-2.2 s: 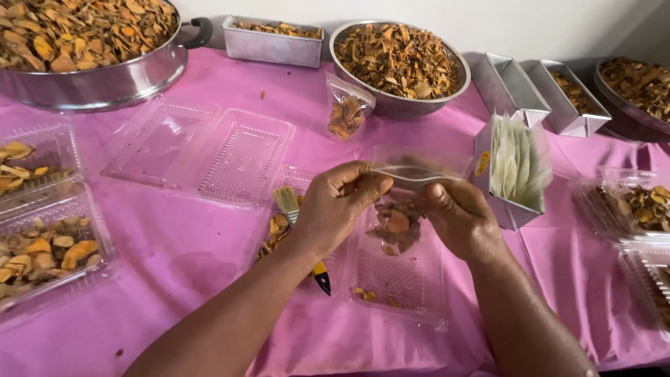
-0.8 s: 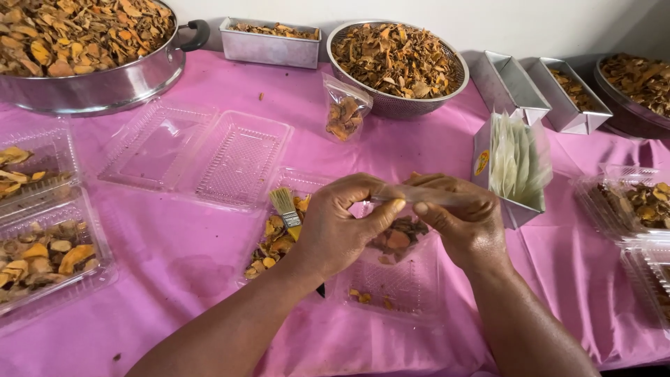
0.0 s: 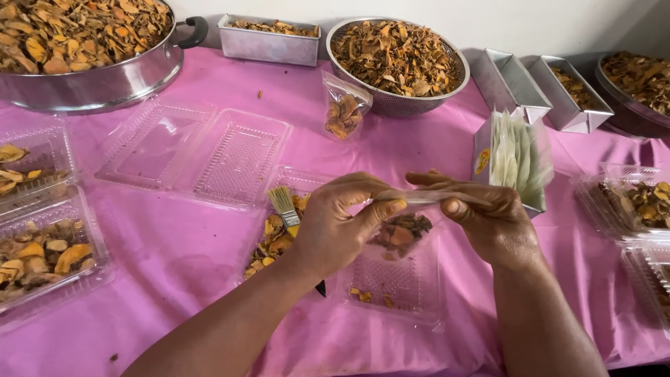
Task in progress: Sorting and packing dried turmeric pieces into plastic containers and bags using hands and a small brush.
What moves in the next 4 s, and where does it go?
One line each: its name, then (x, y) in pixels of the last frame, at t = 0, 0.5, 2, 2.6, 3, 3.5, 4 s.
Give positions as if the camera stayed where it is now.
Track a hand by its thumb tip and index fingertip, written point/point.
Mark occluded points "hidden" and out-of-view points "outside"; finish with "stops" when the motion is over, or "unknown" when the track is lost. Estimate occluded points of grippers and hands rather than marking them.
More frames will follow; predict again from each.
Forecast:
clear zip bag of dried turmeric: (404, 225) (403, 224) (463, 164) (459, 163) (448, 154) (458, 162) (461, 165)
left hand: (396, 202)/(403, 199) (398, 200)/(402, 198) (368, 192)/(376, 182) (386, 202)/(381, 189) (390, 189)/(387, 182) (388, 200)/(389, 193) (398, 210)/(403, 192)
right hand: (440, 205)/(418, 193) (449, 204)/(427, 196) (510, 158)/(483, 137) (535, 160)/(503, 135) (500, 167)/(480, 157) (504, 163)/(484, 157) (493, 162)/(479, 157)

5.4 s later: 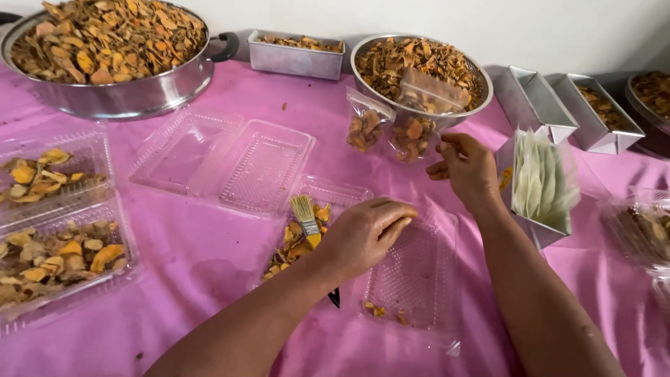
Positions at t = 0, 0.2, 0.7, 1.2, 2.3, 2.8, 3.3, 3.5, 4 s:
small yellow-handled brush: (315, 242) (315, 242) (315, 242) (315, 242) (444, 249) (432, 206) (443, 213) (438, 228) (457, 194)
open clear plastic clamshell container: (362, 262) (362, 262) (362, 262) (373, 277) (402, 262) stops
round dried turmeric slice: hidden hidden hidden hidden hidden (364, 229) (364, 215) (367, 218) (376, 218)
left hand: (407, 221)/(418, 216) (410, 226)/(420, 221) (363, 231)/(381, 243) (295, 282)/(325, 270) (338, 251)/(349, 250) (358, 223)/(361, 217) (360, 210)/(364, 212) (358, 208)/(360, 201) (371, 209)/(376, 202)
right hand: (447, 144)/(446, 137) (448, 150)/(449, 141) (439, 205)/(421, 191) (425, 368)/(398, 340) (472, 270)/(444, 241) (448, 224)/(424, 197) (465, 230)/(445, 207) (436, 224)/(425, 216) (478, 185)/(452, 182)

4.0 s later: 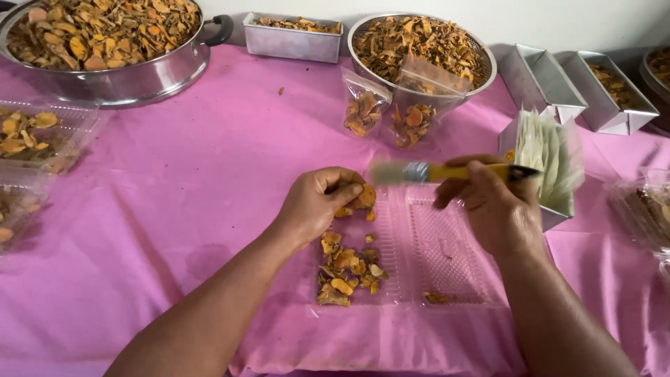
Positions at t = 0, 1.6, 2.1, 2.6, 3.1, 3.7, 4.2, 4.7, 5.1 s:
small yellow-handled brush: (450, 172) (435, 183) (492, 160) (501, 153) (485, 163) (449, 170) (489, 160) (481, 165) (482, 164)
round dried turmeric slice: (363, 196) (443, 246) stops
angular dried turmeric slice: hidden hidden (393, 188) (419, 260) stops
small bright yellow turmeric slice: hidden hidden hidden (340, 206) (352, 197) (369, 184) (417, 228) stops
left hand: (364, 189)/(369, 183) (358, 190)/(365, 187) (384, 196)/(389, 190) (399, 219)/(414, 219) (343, 237)/(337, 227) (362, 184)/(367, 163) (395, 219)/(419, 212) (353, 227)/(351, 233) (354, 222)/(352, 230)
right hand: (472, 162)/(445, 159) (448, 187)/(433, 175) (503, 151)/(489, 162) (515, 143)/(498, 150) (493, 151)/(477, 156) (462, 171)/(446, 167) (497, 151)/(486, 155) (486, 153)/(470, 156) (486, 152)/(471, 155)

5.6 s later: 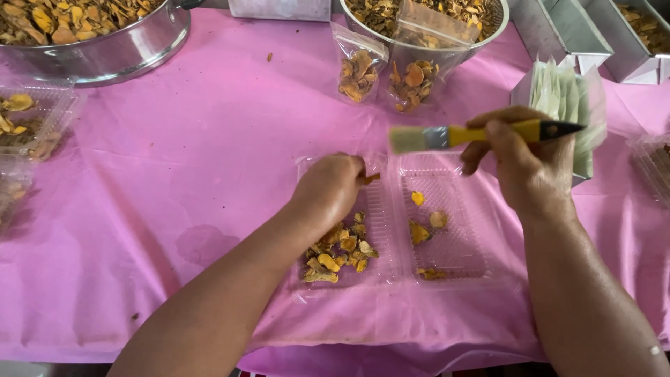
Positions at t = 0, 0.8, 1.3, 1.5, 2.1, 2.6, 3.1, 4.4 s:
small yellow-handled brush: (482, 134) (531, 110) (502, 124) (496, 126) (454, 145) (519, 114) (498, 123) (519, 97)
narrow orange turmeric piece: (371, 178) (422, 175) (428, 214) stops
small brown turmeric piece: hidden hidden hidden hidden (367, 160) (410, 180) (426, 221) (426, 221)
small pale turmeric piece: (358, 218) (358, 218) (358, 218) (358, 218) (358, 218) (358, 218) (358, 218) (392, 166)
left hand: (352, 183)/(359, 194) (410, 176)/(413, 180) (331, 195)/(335, 207) (326, 199)/(336, 210) (363, 166)/(367, 168) (411, 185)/(410, 187) (356, 200)/(347, 216) (393, 172)/(399, 155)
right hand: (487, 128)/(468, 128) (539, 101)/(523, 107) (505, 111)/(491, 117) (499, 112)/(484, 117) (460, 144)/(444, 141) (531, 105)/(513, 108) (501, 111)/(489, 114) (534, 89)/(516, 93)

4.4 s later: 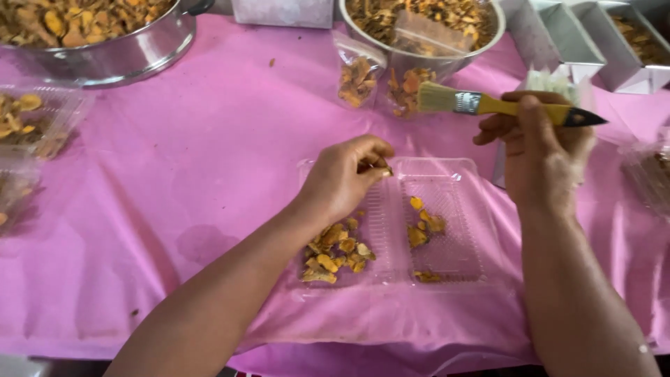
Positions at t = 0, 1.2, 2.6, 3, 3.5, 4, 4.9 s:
small yellow-handled brush: (508, 107) (437, 157) (438, 175) (451, 154) (506, 115) (490, 127) (459, 148)
brown dried turmeric slice: hidden hidden (345, 191) (358, 183) (396, 204) (427, 221) (427, 221)
left hand: (388, 177)/(394, 161) (336, 216)/(343, 209) (352, 183)/(350, 159) (362, 174)/(354, 147) (444, 212)/(457, 198) (345, 223)/(354, 225) (336, 196)/(360, 182)
right hand: (521, 99)/(504, 102) (427, 163)/(416, 151) (445, 163)/(432, 164) (472, 141)/(462, 144) (527, 104)/(519, 109) (506, 113)/(492, 115) (472, 139)/(458, 141)

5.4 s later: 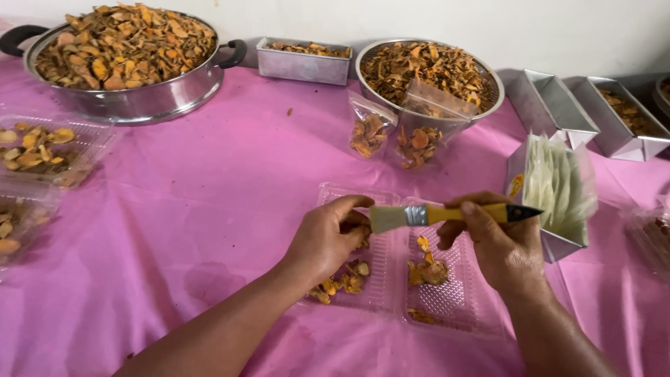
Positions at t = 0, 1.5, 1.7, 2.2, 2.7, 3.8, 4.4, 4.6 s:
small yellow-handled brush: (453, 215) (483, 197) (472, 204) (437, 229) (459, 215) (496, 187) (486, 191) (484, 193)
small dark turmeric piece: (363, 236) (446, 295) stops
small tan turmeric piece: hidden (359, 270) (360, 250) (355, 231) (360, 225) (391, 228) hidden hidden
left hand: (365, 235)/(373, 201) (359, 269)/(355, 275) (362, 260)/(367, 254) (356, 238)/(358, 222) (359, 234)/(359, 216) (396, 233)/(393, 229) (354, 252)/(357, 259) (359, 245)/(369, 248)
right hand: (466, 210)/(448, 207) (487, 188)/(472, 187) (480, 196)/(461, 193) (440, 227)/(424, 221) (469, 206)/(451, 208) (508, 183)/(496, 189) (498, 179)/(487, 185) (496, 184)/(483, 186)

